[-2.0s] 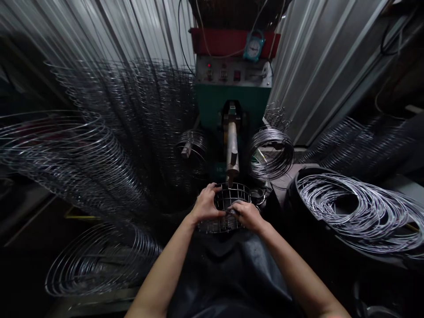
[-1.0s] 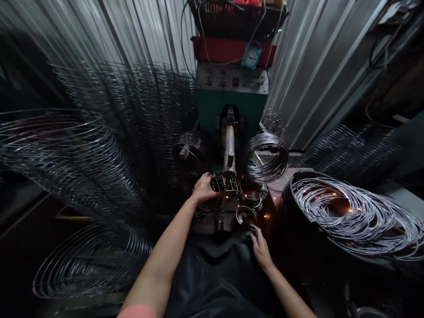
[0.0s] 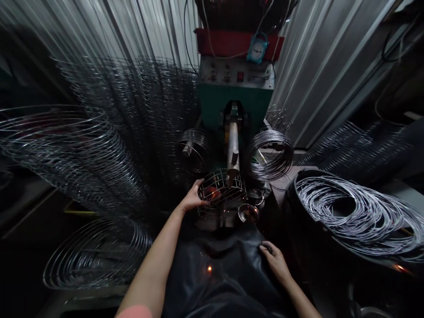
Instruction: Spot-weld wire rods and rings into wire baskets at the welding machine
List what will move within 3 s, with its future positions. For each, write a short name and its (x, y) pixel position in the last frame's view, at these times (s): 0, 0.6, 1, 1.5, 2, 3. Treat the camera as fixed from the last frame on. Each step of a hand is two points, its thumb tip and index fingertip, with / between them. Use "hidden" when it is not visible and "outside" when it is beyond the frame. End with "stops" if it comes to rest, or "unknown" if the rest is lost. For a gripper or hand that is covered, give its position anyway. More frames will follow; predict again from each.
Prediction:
round wire basket: (222, 193) (223, 190) (220, 210) (223, 217) (227, 211) (228, 199)
bunch of short wire rods: (267, 247) (267, 247) (244, 240) (230, 223) (234, 214) (243, 207)
left hand: (210, 203)/(205, 179) (208, 201)/(205, 177) (206, 222)/(200, 195) (213, 228)/(214, 199) (219, 220)/(219, 193) (222, 202)/(218, 180)
right hand: (259, 246)/(259, 246) (261, 246)/(259, 244) (238, 244)/(233, 244) (225, 228)/(221, 221) (236, 220)/(227, 216) (239, 204)/(239, 195)

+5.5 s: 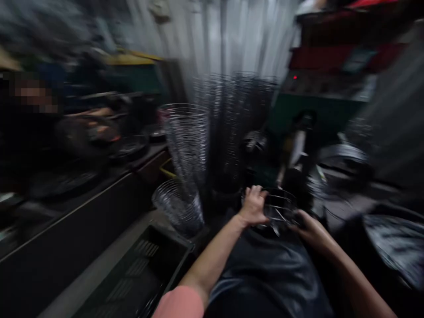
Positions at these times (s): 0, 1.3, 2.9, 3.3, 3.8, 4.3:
round wire basket: (277, 212) (281, 213) (279, 192) (276, 191) (272, 205) (275, 213)
bunch of short wire rods: hidden (282, 217) (305, 245) (314, 249) (312, 246) (283, 217)
left hand: (272, 221)/(268, 193) (271, 215)/(272, 193) (277, 192)/(273, 175) (265, 201)/(257, 175) (264, 209)/(261, 186) (268, 216)/(274, 194)
right hand: (287, 217)/(289, 213) (283, 222)/(277, 216) (304, 236)/(303, 235) (315, 243)/(313, 242) (303, 245)/(299, 242) (278, 217)/(274, 213)

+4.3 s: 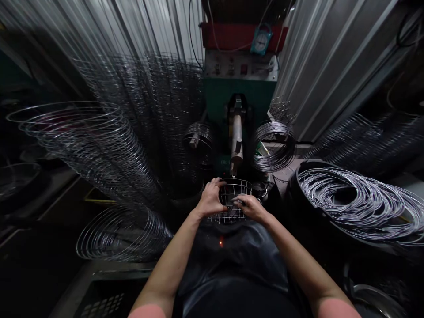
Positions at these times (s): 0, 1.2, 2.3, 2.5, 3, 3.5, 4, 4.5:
round wire basket: (230, 201) (232, 198) (228, 181) (228, 183) (232, 196) (233, 197) (231, 191) (236, 201)
bunch of short wire rods: (238, 202) (235, 192) (259, 227) (261, 228) (260, 243) (259, 192) hidden hidden
left hand: (225, 207)/(225, 183) (227, 196)/(227, 176) (227, 180)/(221, 164) (228, 180)/(222, 164) (228, 197)/(226, 176) (228, 188)/(224, 168) (226, 165)/(224, 168) (226, 192)/(228, 193)
right hand: (233, 204)/(229, 202) (234, 194)/(230, 193) (255, 224)/(252, 225) (254, 224)/(252, 227) (254, 240)/(253, 246) (255, 189)/(252, 190) (239, 168)/(238, 171) (240, 175)/(245, 180)

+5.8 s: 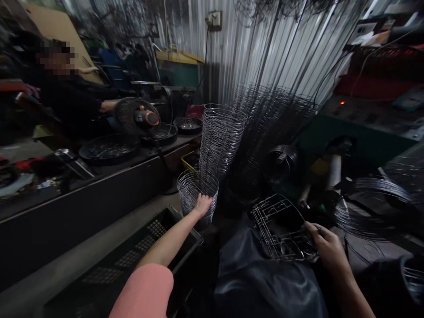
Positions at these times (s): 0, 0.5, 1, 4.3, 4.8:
round wire basket: (284, 230) (285, 238) (281, 264) stops
wire ring with crossbars: (197, 187) (199, 191) (279, 267) hidden (285, 252)
left hand: (209, 201)/(212, 201) (214, 202)/(215, 202) (260, 228)/(254, 219) (235, 212)/(233, 205) (257, 218)/(254, 218)
right hand: (305, 224)/(301, 226) (324, 244)/(318, 249) (317, 298)/(309, 307) unknown

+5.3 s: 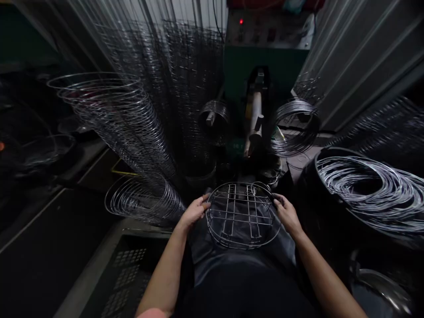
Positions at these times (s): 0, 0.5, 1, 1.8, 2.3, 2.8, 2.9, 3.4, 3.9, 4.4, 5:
wire ring with crossbars: (243, 213) (242, 217) (241, 216) (240, 217) (237, 218) (237, 218) (237, 218) (242, 219) stops
wire ring with crossbars: hidden hidden hidden hidden hidden hidden hidden (159, 183) (222, 190) (241, 212) (241, 213)
left hand: (212, 204)/(212, 194) (212, 207)/(214, 197) (212, 207)/(213, 197) (212, 210)/(212, 201) (212, 234)/(210, 204) (214, 234)/(209, 203) (214, 235)/(209, 204) (158, 185)/(156, 182) (190, 183)/(190, 180) (218, 193)/(216, 185) (217, 198)/(217, 193)
right hand: (274, 200)/(271, 195) (270, 204)/(266, 200) (267, 208)/(263, 204) (270, 215)/(267, 206) (271, 226)/(268, 210) (265, 240)/(270, 212) (265, 240)/(270, 212) (286, 213)/(282, 208) (279, 195)/(274, 183) (276, 201)/(272, 192) (273, 205)/(268, 198)

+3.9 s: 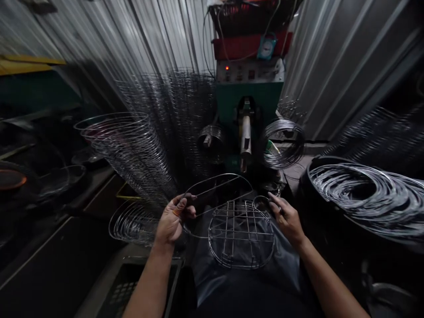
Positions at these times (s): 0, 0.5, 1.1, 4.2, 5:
wire ring with crossbars: (217, 204) (238, 225) (240, 227) (242, 230) (241, 232)
left hand: (187, 199)/(188, 197) (215, 208)/(214, 201) (215, 214)/(216, 209) (217, 240)/(210, 215) (213, 223)/(213, 217)
right hand: (271, 204)/(266, 194) (271, 212)/(268, 203) (270, 217)/(266, 210) unknown

